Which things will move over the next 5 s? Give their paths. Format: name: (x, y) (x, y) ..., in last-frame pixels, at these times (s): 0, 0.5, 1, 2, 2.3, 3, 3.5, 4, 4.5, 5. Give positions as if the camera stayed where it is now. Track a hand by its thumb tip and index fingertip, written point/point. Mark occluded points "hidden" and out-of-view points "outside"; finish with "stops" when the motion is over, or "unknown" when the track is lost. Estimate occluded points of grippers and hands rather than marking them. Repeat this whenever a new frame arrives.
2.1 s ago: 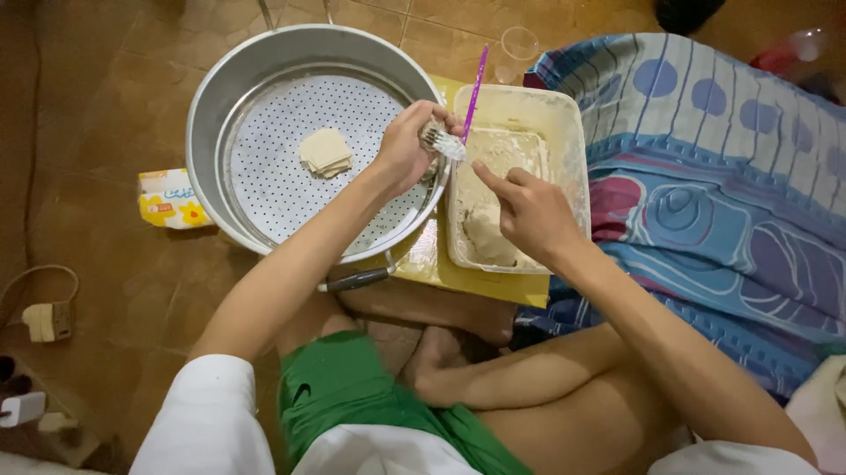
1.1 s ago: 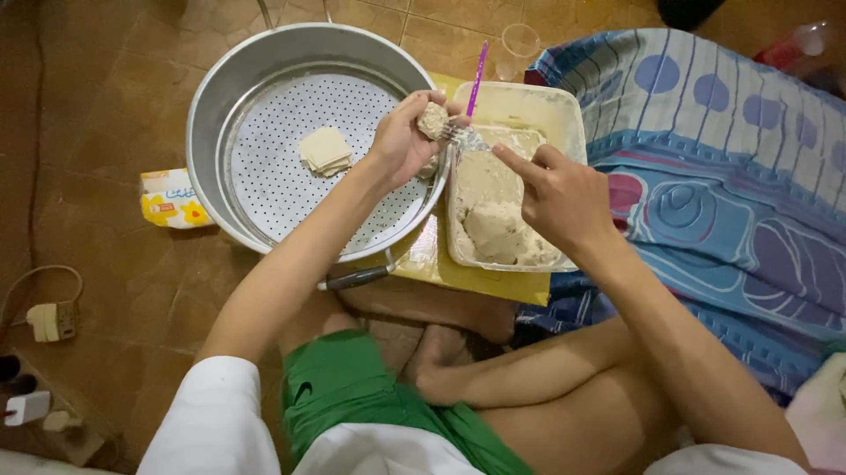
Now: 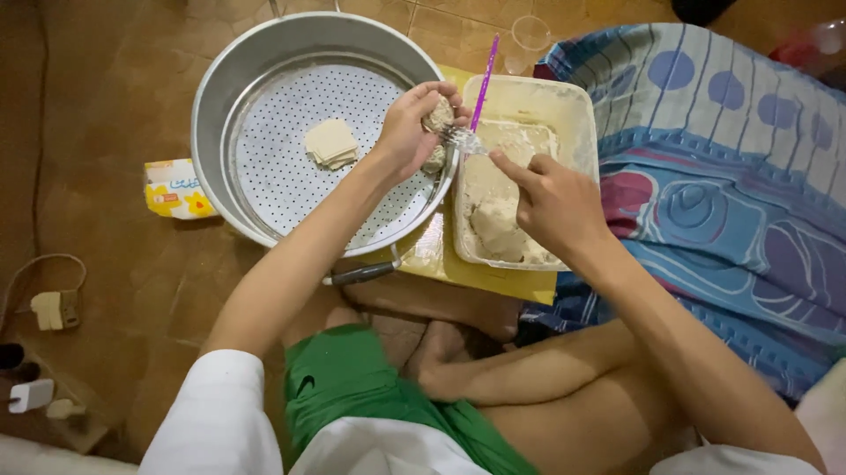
metal fork: (477, 146) (495, 135) (485, 139) (483, 145) (494, 136) (473, 139) (473, 147) (486, 138) stops
left hand: (436, 94)/(454, 93) (436, 80)/(452, 96) (435, 99)/(453, 82) (438, 93)/(459, 75) (427, 80)/(454, 85) (428, 100)/(444, 94) (429, 94)/(444, 89) (424, 83)/(454, 85) (430, 90)/(452, 100) (436, 92)/(457, 100)
right hand: (530, 184)/(492, 154) (548, 171)/(510, 142) (530, 177)/(499, 146) (532, 179)/(499, 151) (539, 170)/(507, 146) (518, 182)/(486, 152) (519, 185)/(488, 159) (538, 173)/(498, 145) (526, 176)/(498, 152) (526, 175)/(496, 148)

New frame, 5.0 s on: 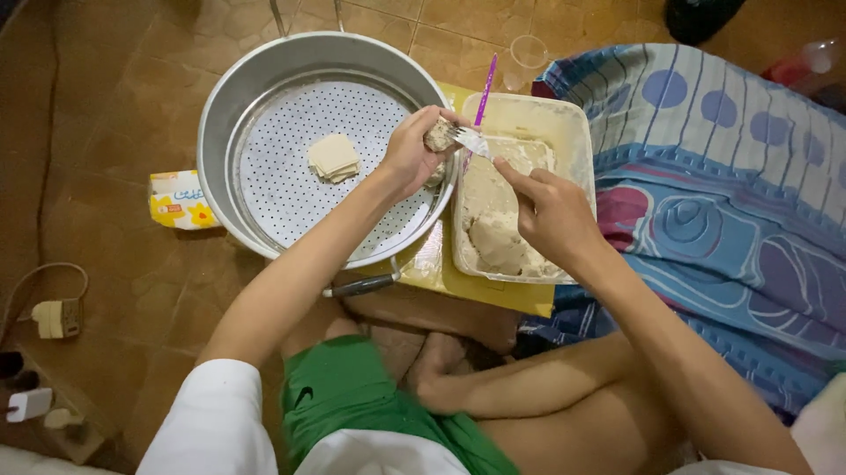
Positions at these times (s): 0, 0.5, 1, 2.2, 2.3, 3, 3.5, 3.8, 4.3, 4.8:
metal fork: (484, 150) (483, 151) (501, 142) (490, 164) (488, 166) (489, 167) (490, 169) (490, 167) (490, 167) (497, 159)
round beige dumpling: (439, 135) (440, 138) (413, 120) (407, 122) (411, 121) (424, 134) (426, 134) (427, 136) (427, 133) (423, 142)
left hand: (436, 108)/(457, 116) (437, 111)/(457, 120) (417, 100)/(422, 100) (410, 118)/(415, 101) (413, 114)/(418, 111) (430, 124)/(428, 129) (436, 193)/(428, 126) (431, 202)/(430, 119) (432, 187)/(427, 131) (404, 131)/(398, 109)
right hand: (523, 189)/(494, 162) (523, 190)/(495, 165) (543, 184)/(514, 151) (529, 195)/(503, 168) (529, 197)/(502, 171) (528, 197)/(500, 172) (529, 198)/(502, 173) (529, 197)/(502, 172) (530, 197)/(501, 173) (536, 191)/(510, 165)

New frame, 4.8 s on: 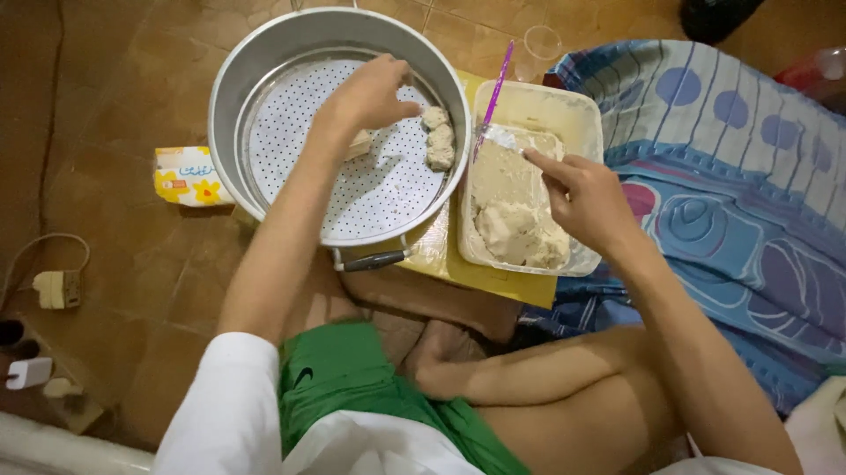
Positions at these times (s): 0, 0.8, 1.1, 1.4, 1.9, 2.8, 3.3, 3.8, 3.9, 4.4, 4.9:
metal fork: (513, 144) (517, 141) (518, 142) (519, 142) (521, 143) (526, 141) (565, 186) (558, 206) (554, 205) (545, 204) (543, 198)
single square dumpling wrapper: hidden (354, 129) (355, 130) (354, 132) (357, 134) (321, 89) (393, 61) (421, 95) (424, 98) (429, 102) (434, 108)
left hand: (420, 111)/(415, 89) (357, 152)/(346, 137) (354, 140)/(354, 111) (360, 141)/(353, 122) (350, 120)/(349, 125) (307, 77)/(325, 74) (404, 64)/(411, 36) (425, 90)/(439, 74) (428, 91)/(441, 77) (432, 98)/(444, 81) (434, 110)/(448, 86)
right hand: (550, 178)/(526, 151) (557, 176)/(531, 149) (557, 176)/(530, 150) (557, 176)/(531, 149) (555, 175)/(534, 152) (566, 175)/(537, 149) (605, 196)/(575, 193) (622, 224)/(575, 221) (609, 219)/(570, 213) (592, 226)/(557, 207) (595, 217)/(554, 202)

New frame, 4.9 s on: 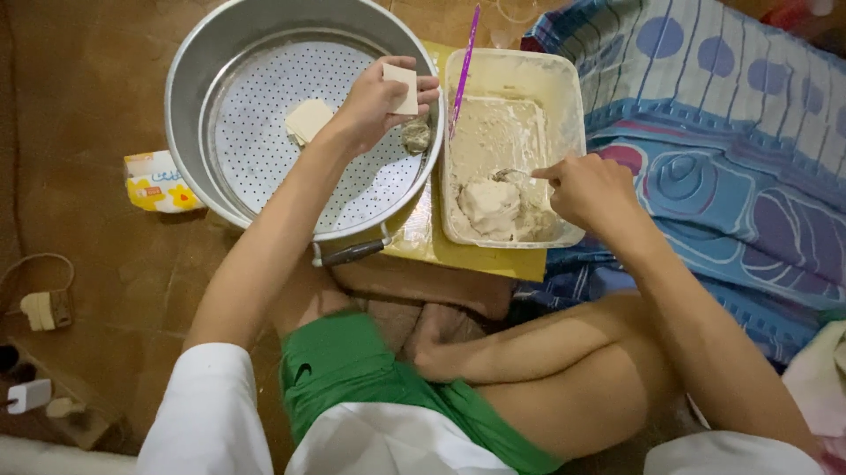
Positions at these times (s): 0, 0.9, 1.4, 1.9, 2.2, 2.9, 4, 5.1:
metal fork: (522, 173) (465, 128) (487, 110) (475, 122) (467, 124) (538, 155) (517, 177) (520, 167)
single square dumpling wrapper: (400, 90) (427, 107) (417, 98) (424, 103) (422, 100) (417, 100) (418, 103) (421, 107)
left hand: (400, 91)/(413, 65) (429, 105)/(445, 77) (419, 93)/(430, 58) (426, 100)/(438, 68) (425, 97)/(441, 69) (426, 103)/(440, 79) (427, 113)/(440, 84) (427, 112)/(444, 86)
right hand: (576, 187)/(535, 176) (510, 157)/(475, 136) (531, 138)/(500, 119) (524, 153)/(488, 127) (523, 162)/(480, 130) (596, 170)/(552, 161) (570, 190)/(526, 179) (563, 186)/(527, 164)

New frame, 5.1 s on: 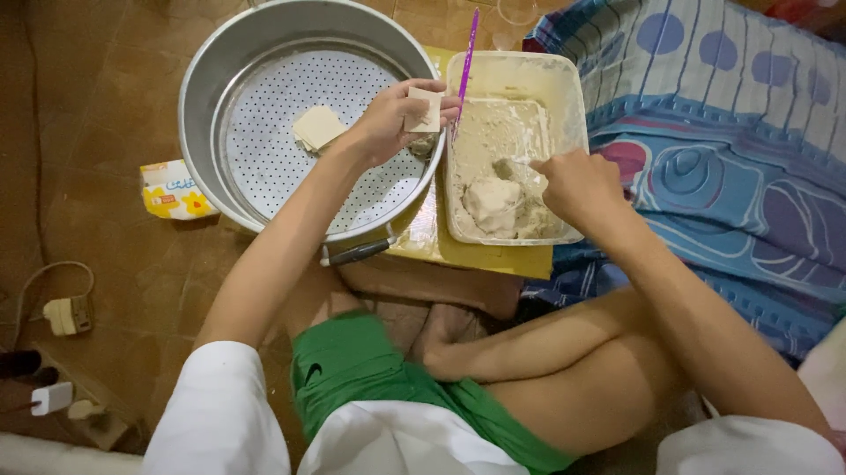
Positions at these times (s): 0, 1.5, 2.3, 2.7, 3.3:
metal fork: (524, 165) (488, 105) (474, 119) (465, 127) (469, 128)
left hand: (430, 114)/(446, 88) (428, 100)/(440, 72) (429, 94)/(447, 70) (427, 98)/(445, 74) (439, 114)/(450, 77)
right hand: (567, 183)/(531, 162) (533, 136)/(503, 110) (514, 153)/(485, 124) (510, 160)/(477, 134) (510, 157)/(481, 132)

